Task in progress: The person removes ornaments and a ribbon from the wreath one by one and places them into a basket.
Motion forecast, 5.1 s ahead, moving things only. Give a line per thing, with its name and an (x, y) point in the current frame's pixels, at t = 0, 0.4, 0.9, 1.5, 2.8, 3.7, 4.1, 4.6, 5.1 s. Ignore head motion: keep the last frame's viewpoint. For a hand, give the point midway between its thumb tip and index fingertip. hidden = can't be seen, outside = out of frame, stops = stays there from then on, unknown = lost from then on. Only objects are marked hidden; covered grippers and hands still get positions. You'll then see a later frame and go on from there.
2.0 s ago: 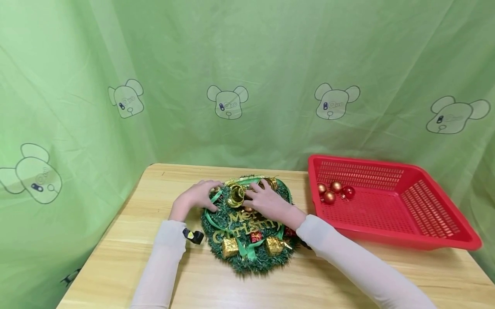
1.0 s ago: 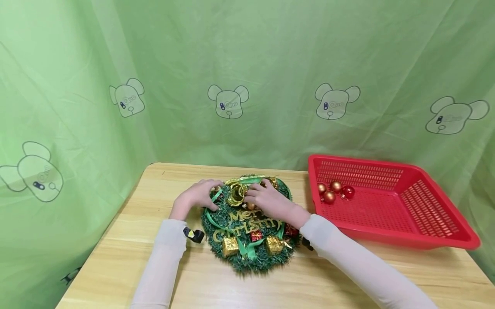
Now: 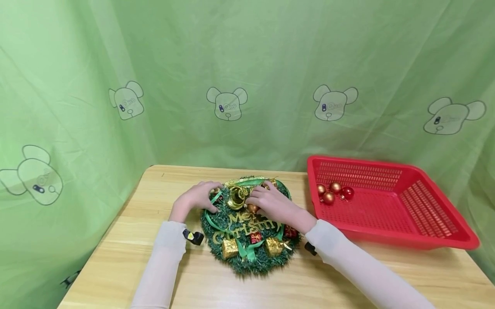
small gold ball ornament: (252, 208) (253, 208) (255, 206) (253, 206) (268, 206) (311, 178) (322, 172) (341, 170) (344, 173)
right hand: (264, 207) (264, 207) (264, 206) (264, 206) (278, 205) (320, 180) (330, 175) (351, 173) (354, 175)

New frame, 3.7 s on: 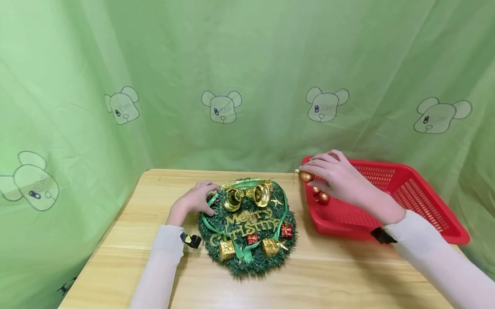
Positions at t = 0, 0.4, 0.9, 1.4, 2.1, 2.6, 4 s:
small gold ball ornament: (306, 176) (316, 171) (334, 168) (339, 171) (335, 179) (331, 182) (324, 187)
right hand: (315, 178) (324, 173) (345, 170) (348, 173) (344, 180) (340, 182) (334, 188)

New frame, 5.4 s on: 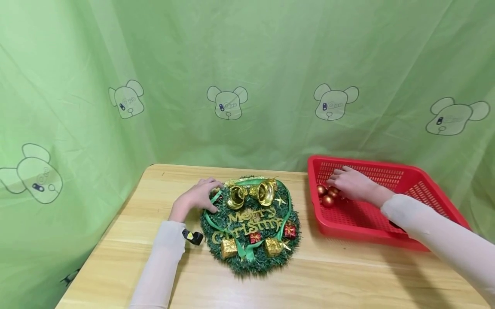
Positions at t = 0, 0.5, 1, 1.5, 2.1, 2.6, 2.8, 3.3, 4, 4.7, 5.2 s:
right hand: (342, 187) (342, 184) (345, 180) (339, 174) (314, 167) (294, 167) (291, 168) (290, 175) (289, 179) (290, 182) (293, 183)

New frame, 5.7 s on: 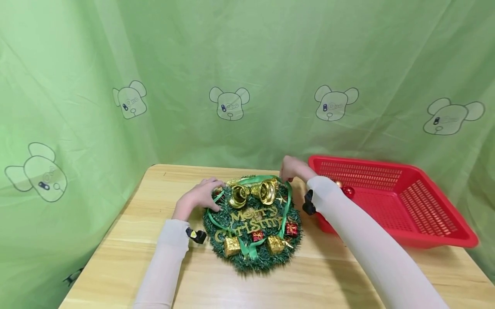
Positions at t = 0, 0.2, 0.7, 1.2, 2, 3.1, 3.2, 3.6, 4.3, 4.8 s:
green satin ribbon: (259, 179) (264, 174) (263, 169) (270, 167) (271, 150) (282, 148) (282, 147) (283, 146) (295, 146) (301, 146)
right hand: (296, 179) (294, 177) (285, 173) (276, 162) (288, 149) (301, 148) (301, 148) (304, 147) (317, 145) (323, 146)

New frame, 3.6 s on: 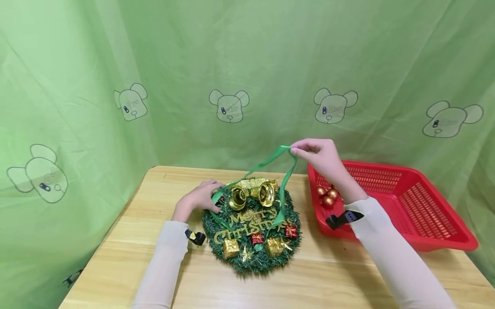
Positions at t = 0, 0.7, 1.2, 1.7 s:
green satin ribbon: (282, 149) (294, 148) (299, 149) (307, 147)
right hand: (303, 149) (316, 147) (321, 148) (331, 146)

